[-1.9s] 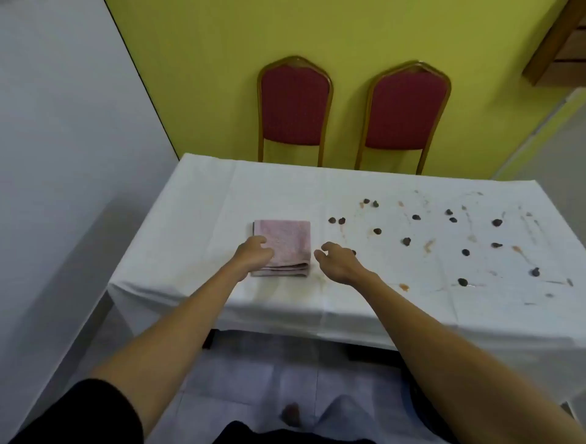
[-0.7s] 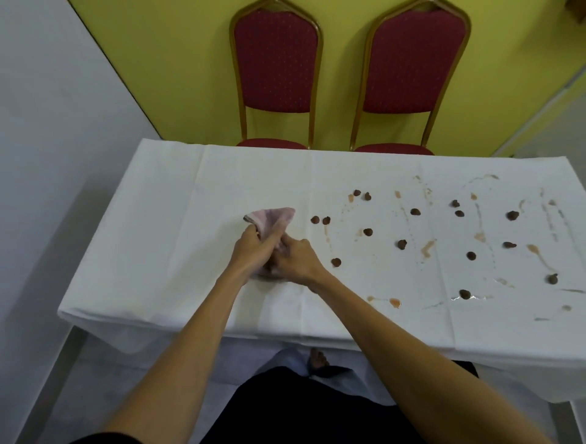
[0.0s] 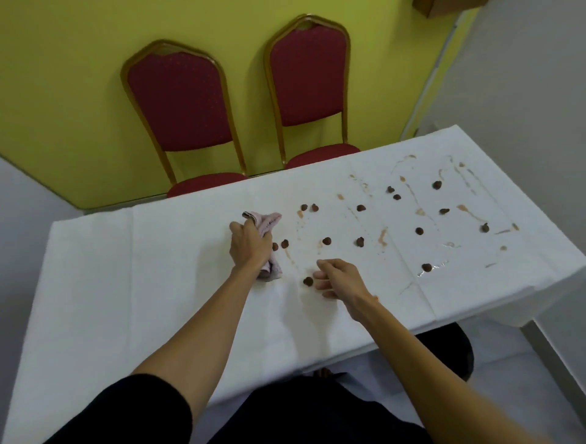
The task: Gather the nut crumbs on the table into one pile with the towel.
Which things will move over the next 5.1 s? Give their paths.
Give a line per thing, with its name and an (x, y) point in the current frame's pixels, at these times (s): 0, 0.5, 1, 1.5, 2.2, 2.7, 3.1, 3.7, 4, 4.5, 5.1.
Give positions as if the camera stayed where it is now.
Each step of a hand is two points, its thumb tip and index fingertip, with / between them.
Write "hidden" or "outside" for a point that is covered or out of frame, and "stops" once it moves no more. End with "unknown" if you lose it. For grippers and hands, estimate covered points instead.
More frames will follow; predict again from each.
pink towel: (264, 244) (287, 250) (327, 260) (335, 265) (349, 243) (370, 244) (342, 226) (326, 207) (338, 198) (386, 196) (412, 205)
brown nut crumbs: (380, 225) (373, 228) (389, 225) (390, 229) (388, 229) (396, 230) (403, 238) (396, 238) (397, 236) (398, 237) (403, 239)
left hand: (267, 228)/(255, 225) (299, 232)/(279, 228) (327, 248)/(314, 243) (334, 254)/(320, 249) (353, 232)/(342, 229) (371, 233)/(361, 228) (346, 213)/(333, 208) (331, 192)/(322, 192) (344, 187)/(334, 184) (390, 186)/(383, 179) (408, 202)/(412, 206)
right hand: (321, 261)/(318, 265) (381, 277)/(381, 264) (395, 295)/(392, 267) (450, 306)/(446, 285) (457, 297)/(454, 275) (456, 301)/(452, 282) (457, 301)/(452, 284) (456, 294)/(460, 285) (455, 293)/(459, 283) (454, 291)/(457, 281) (451, 293)/(458, 279)

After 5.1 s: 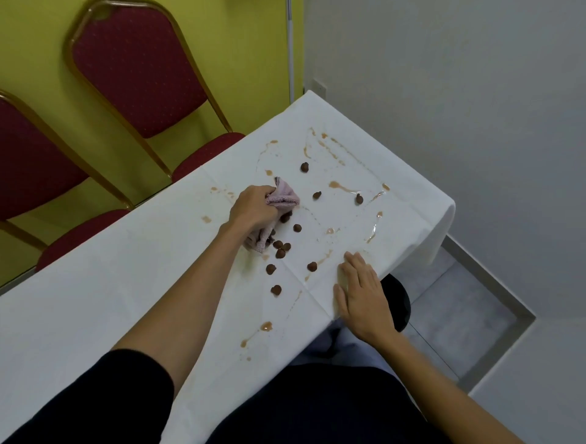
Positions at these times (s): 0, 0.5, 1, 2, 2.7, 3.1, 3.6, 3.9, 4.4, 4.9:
pink towel: (273, 209) (300, 146) (305, 190) (317, 179) (280, 196) (299, 216) (260, 239) (297, 224) (268, 278) (270, 250)
brown nut crumbs: (287, 240) (283, 238) (287, 240) (289, 240) (289, 245) (296, 246) (295, 250) (311, 245) stops
left hand: (269, 206)/(275, 209) (296, 149)/(298, 145) (302, 190)/(308, 186) (316, 180)/(326, 170) (278, 196)/(285, 181) (292, 219)/(310, 206) (252, 242)/(269, 230) (293, 224)/(304, 213) (265, 278)/(259, 258) (270, 244)/(259, 230)

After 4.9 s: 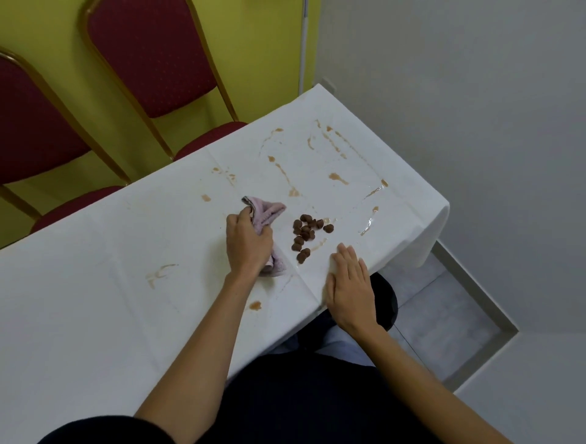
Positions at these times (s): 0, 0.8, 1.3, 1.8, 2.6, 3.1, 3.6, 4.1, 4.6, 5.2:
pink towel: (266, 231) (324, 195) (335, 201) (358, 223) (285, 241) (245, 253) (259, 273) (262, 264) (263, 265) (253, 260)
brown nut crumbs: (308, 233) (326, 238) (327, 241) (323, 242) (318, 242) stops
left hand: (266, 225)/(257, 211) (314, 199)/(322, 182) (330, 202)/(336, 205) (349, 216)/(371, 216) (287, 234)/(294, 226) (242, 243)/(245, 231) (253, 273)/(252, 255) (264, 260)/(250, 232) (284, 280)/(267, 259) (269, 294)/(274, 256)
right hand: (332, 274)/(336, 255) (334, 273)/(339, 251) (335, 271)/(340, 248) (336, 273)/(339, 252) (335, 274)/(338, 252) (337, 276)/(339, 252) (336, 280)/(339, 254) (338, 287)/(341, 258) stops

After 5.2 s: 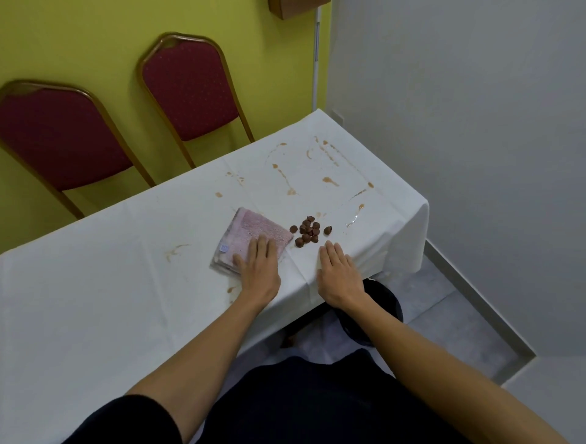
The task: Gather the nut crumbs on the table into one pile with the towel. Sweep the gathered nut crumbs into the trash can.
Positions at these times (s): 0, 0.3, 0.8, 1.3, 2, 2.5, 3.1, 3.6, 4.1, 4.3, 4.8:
black lined trash can: (371, 312) (371, 312) (371, 312) (371, 312) (373, 314) (384, 334) (395, 336) (380, 312) (378, 312) (385, 321) (373, 314)
left hand: (263, 269)/(269, 238) (288, 262)/(282, 235) (346, 288)/(351, 271) (368, 311)/(379, 301) (357, 323)/(350, 304) (354, 337)/(350, 314) (347, 344)/(347, 308) (331, 319)/(334, 291) (321, 316)/(329, 285) (324, 320)/(333, 287) (314, 317)/(324, 284)
right hand: (324, 268)/(327, 243) (325, 271)/(327, 244) (365, 302)/(371, 285) (417, 332)/(416, 322) (384, 337)/(400, 326) (392, 370)/(417, 353) (433, 397)/(445, 353) (419, 361)/(430, 320) (410, 373)/(428, 333) (413, 385)/(433, 345) (401, 376)/(419, 336)

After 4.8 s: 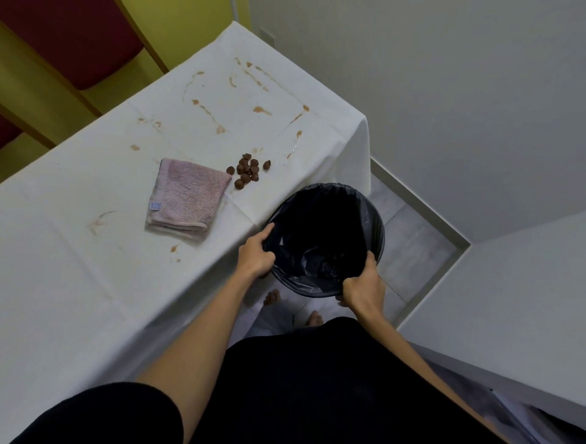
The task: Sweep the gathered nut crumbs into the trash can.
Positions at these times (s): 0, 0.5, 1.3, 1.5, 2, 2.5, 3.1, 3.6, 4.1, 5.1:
pink towel: (187, 197) (187, 197) (187, 197) (186, 194) (183, 194) (186, 191) (224, 157) (227, 157) (298, 190) (299, 190)
brown nut crumbs: (246, 169) (246, 169) (246, 169) (246, 169) (246, 169) (246, 169) (248, 170) (249, 170) (303, 213) (316, 248)
left hand: (267, 255)/(272, 221) (258, 228)/(257, 213) (232, 194)/(192, 174) (229, 198)/(193, 178) (209, 195)/(196, 190) (193, 182)/(192, 181) (242, 147)/(236, 143) (229, 154)/(236, 141) (299, 190)/(315, 182) (300, 187)/(314, 176)
right hand: (354, 287)/(367, 250) (351, 284)/(364, 250) (348, 278)/(359, 245) (349, 278)/(359, 246) (347, 275)/(358, 246) (348, 276)/(359, 245) (356, 269)/(367, 239) (355, 273)/(368, 241) (357, 273)/(371, 242) (361, 271)/(374, 239)

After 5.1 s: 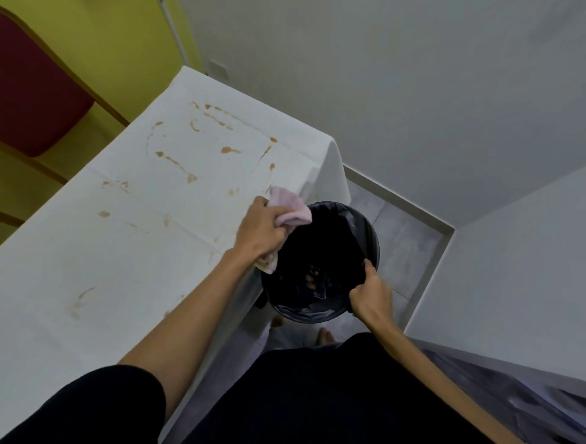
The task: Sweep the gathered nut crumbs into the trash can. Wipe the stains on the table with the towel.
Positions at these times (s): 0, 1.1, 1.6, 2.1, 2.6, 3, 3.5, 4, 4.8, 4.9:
pink towel: (283, 221) (203, 215) stops
black lined trash can: (320, 263) (362, 263) (368, 260) (358, 260) (352, 259) (346, 249) stops
brown nut crumbs: (313, 277) (340, 275) (351, 276) (346, 265) (343, 259) (339, 249) (341, 245) hidden hidden hidden
left hand: (285, 224)/(297, 209) (311, 272)/(306, 244) (316, 279)/(320, 246) (322, 272)/(320, 245) (323, 266)/(323, 245) (320, 257)/(319, 238) (333, 256)/(329, 233) (342, 257)/(334, 224) (160, 261)/(150, 243) (149, 248)/(139, 232)
right hand: (362, 294)/(367, 258) (414, 307)/(414, 272) (417, 298)/(419, 264) (387, 287)/(395, 262) (374, 282)/(381, 264) (366, 268)/(373, 254) (363, 256)/(371, 249) (358, 243)/(364, 231) (227, 228)/(240, 229) (222, 225)/(233, 236)

